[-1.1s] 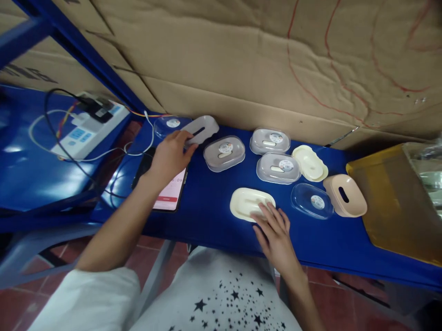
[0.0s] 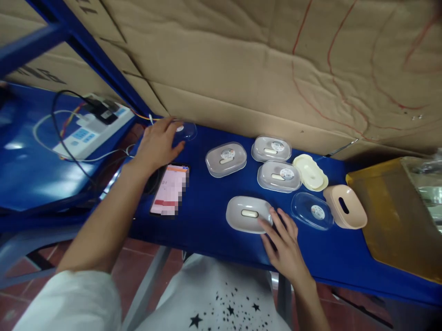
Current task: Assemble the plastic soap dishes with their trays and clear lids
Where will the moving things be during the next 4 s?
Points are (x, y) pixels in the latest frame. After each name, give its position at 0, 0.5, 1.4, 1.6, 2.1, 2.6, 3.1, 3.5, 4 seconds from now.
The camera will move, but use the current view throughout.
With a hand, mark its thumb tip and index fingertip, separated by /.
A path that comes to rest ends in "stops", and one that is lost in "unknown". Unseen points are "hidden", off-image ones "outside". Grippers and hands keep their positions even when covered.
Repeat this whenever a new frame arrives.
clear lid with sticker: (180, 131) (183, 136) (253, 214) (252, 216) (253, 214) (220, 175) stops
clear lid with sticker: (312, 211) (312, 211) (312, 211) (312, 211) (312, 211) (284, 214) (256, 212) (263, 214) (246, 204)
gray slotted soap dish: (249, 214) (249, 214) (253, 217) (251, 218) (253, 216) (219, 176) stops
peach slotted soap dish: (345, 206) (345, 206) (345, 206) (345, 206) (345, 206) (345, 206) (314, 213) (264, 215) (259, 211)
left hand: (187, 142)/(184, 127) (196, 146)/(185, 133) (254, 233)/(259, 213) (252, 237)/(256, 213) (251, 232)/(257, 212) (243, 216)/(254, 203) (248, 230)/(254, 211) (255, 234)/(265, 220) (237, 223)/(245, 209)
right hand: (266, 235)/(258, 220) (265, 234)/(258, 217) (264, 236)/(264, 218) (264, 236)/(263, 221) (263, 236)/(264, 220) (289, 236)/(289, 216) (311, 234)/(309, 221) (278, 238)/(287, 217) (300, 208)/(311, 188)

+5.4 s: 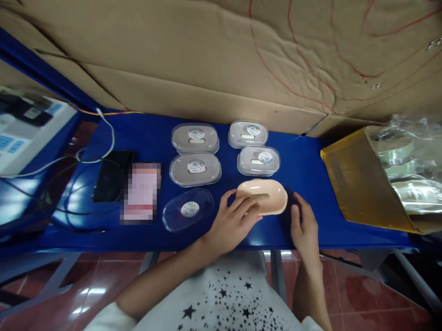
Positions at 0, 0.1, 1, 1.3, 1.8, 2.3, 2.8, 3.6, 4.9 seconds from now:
clear lid with sticker: (189, 211) (189, 211) (199, 205) (201, 199) (202, 202) (244, 198) (244, 199) (288, 193) (306, 147)
peach slotted soap dish: (262, 197) (262, 194) (255, 190) (250, 193) (247, 197) (245, 199) (244, 200) (287, 193) (306, 176)
left hand: (259, 214)/(260, 211) (260, 211)/(261, 210) (199, 220)/(202, 204) (194, 215)/(197, 199) (209, 221)/(203, 194) (246, 224)/(246, 197) (245, 218)/(251, 200) (197, 183)/(194, 162) (196, 148)/(199, 128)
right hand: (292, 207)/(293, 193) (286, 207)/(290, 188) (264, 210)/(259, 194) (264, 212)/(252, 199) (260, 213)/(249, 205) (269, 209)/(267, 191) (261, 211)/(259, 192) (295, 210)/(308, 192) (270, 142)/(258, 134)

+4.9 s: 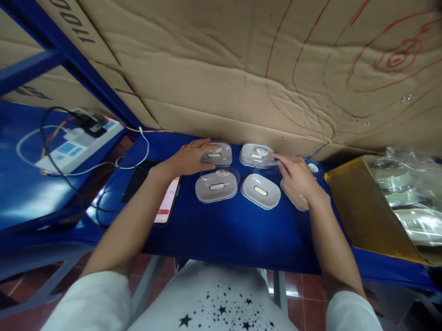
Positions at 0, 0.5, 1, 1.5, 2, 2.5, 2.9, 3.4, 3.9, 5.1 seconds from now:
clear lid with sticker: (215, 153) (218, 154) (202, 147) stops
clear lid with sticker: (258, 154) (257, 154) (284, 159) (286, 162) (286, 162) hidden hidden hidden hidden hidden
gray slotted soap dish: (215, 154) (215, 154) (221, 153) (222, 154) (224, 154) (225, 153) (225, 153) (225, 153) (225, 153) (229, 144)
gray slotted soap dish: (216, 187) (216, 187) (216, 187) (216, 187) (216, 187) (216, 187) (214, 188) (214, 188) (232, 177) (236, 182)
gray slotted soap dish: (260, 191) (260, 191) (260, 191) (260, 191) (260, 191) (260, 191) (255, 216) (254, 202) (270, 175) (266, 156)
gray slotted soap dish: (258, 156) (258, 156) (258, 156) (257, 158) (296, 160) (299, 164) stops
peach slotted soap dish: (295, 193) (295, 193) (295, 193) (295, 193) (295, 193) (295, 193) (295, 193) (295, 193) (295, 193) (319, 190)
cream tray: hidden hidden hidden hidden hidden hidden hidden (247, 210) (249, 228) (249, 228)
left hand: (212, 163)/(216, 147) (209, 154)/(214, 144) (220, 165)/(224, 160) (221, 164)/(225, 156) (224, 159)/(227, 154) (227, 206)/(230, 202) (222, 205)/(228, 191) (223, 198)/(228, 191) (234, 195)/(238, 186) (228, 152)/(229, 145)
right hand: (277, 163)/(267, 155) (262, 166)/(259, 148) (284, 155)/(278, 148) (253, 167)/(250, 163) (297, 164)/(289, 156) (265, 184)/(252, 184) (248, 232)/(244, 214) (255, 215)/(250, 208) (269, 193)/(266, 181) (325, 200)/(320, 193)

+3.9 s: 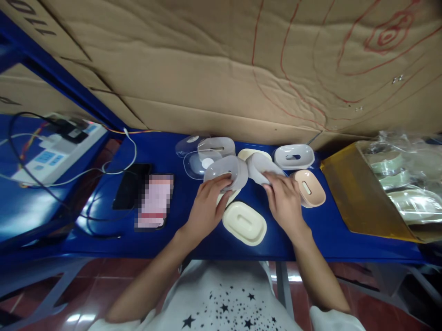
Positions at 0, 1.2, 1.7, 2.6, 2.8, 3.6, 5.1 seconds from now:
gray slotted soap dish: (217, 148) (221, 140) (226, 144) (223, 148) stops
gray slotted soap dish: (226, 174) (231, 179) (231, 179) (231, 179) (231, 179) (231, 179) (229, 199)
gray slotted soap dish: (265, 168) (259, 149) (259, 149) (265, 150) (260, 155) (225, 148) (218, 167)
gray slotted soap dish: (294, 156) (294, 156) (294, 156) (298, 157) (306, 157) (318, 174) (318, 174)
peach slotted soap dish: (308, 188) (315, 180) (270, 172) (271, 178) (271, 178) (278, 173) (276, 175)
cream tray: (228, 195) (228, 195) (228, 195) (228, 195) (228, 195) (228, 195) (214, 211)
left hand: (230, 192)/(233, 183) (221, 148)/(222, 141) (235, 157)/(243, 152) (255, 164)/(259, 159) (250, 167)/(259, 158) (217, 174)/(222, 160) (208, 226)/(216, 219)
right hand: (266, 187)/(261, 175) (322, 189)/(317, 182) (286, 172)/(275, 162) (296, 169)/(295, 160) (300, 168)/(294, 160) (286, 171)/(288, 174) (242, 215)/(228, 213)

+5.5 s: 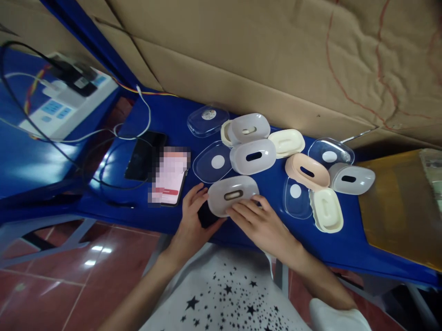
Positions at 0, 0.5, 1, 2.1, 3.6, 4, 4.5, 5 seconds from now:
gray slotted soap dish: (233, 195) (231, 199) (219, 201) (217, 202) (217, 202) (217, 202) (217, 201) (242, 196)
peach slotted soap dish: (307, 172) (307, 172) (307, 172) (275, 218) (273, 221) (273, 221) (273, 221) (277, 211)
cream tray: (327, 209) (327, 209) (327, 209) (327, 209) (332, 215) stops
left hand: (221, 214)/(212, 193) (220, 215)/(225, 200) (207, 220)/(219, 211) (243, 231)/(251, 230) (257, 233)/(257, 228) (254, 227)/(254, 226) (241, 221)/(247, 210) (257, 210)/(258, 206)
right hand: (238, 217)/(226, 212) (266, 242)/(265, 220) (269, 235)/(262, 219) (277, 243)/(273, 228) (327, 230)/(331, 224) (318, 227)/(325, 215) (298, 213)/(292, 203) (274, 228)/(269, 215)

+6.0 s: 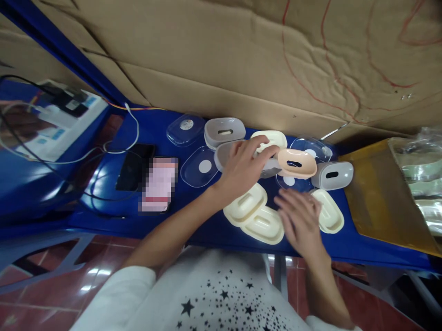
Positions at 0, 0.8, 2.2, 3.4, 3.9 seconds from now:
gray slotted soap dish: (262, 165) (254, 169) stops
cream tray: (245, 204) (234, 200) (224, 206) hidden hidden
cream tray: (264, 224) (263, 214) (275, 225) hidden hidden
left hand: (258, 159)/(270, 152) (225, 219)/(227, 212) (212, 220)/(217, 205) unknown
right hand: (280, 213)/(272, 200) (259, 230)/(256, 218) (255, 222)/(245, 211) unknown

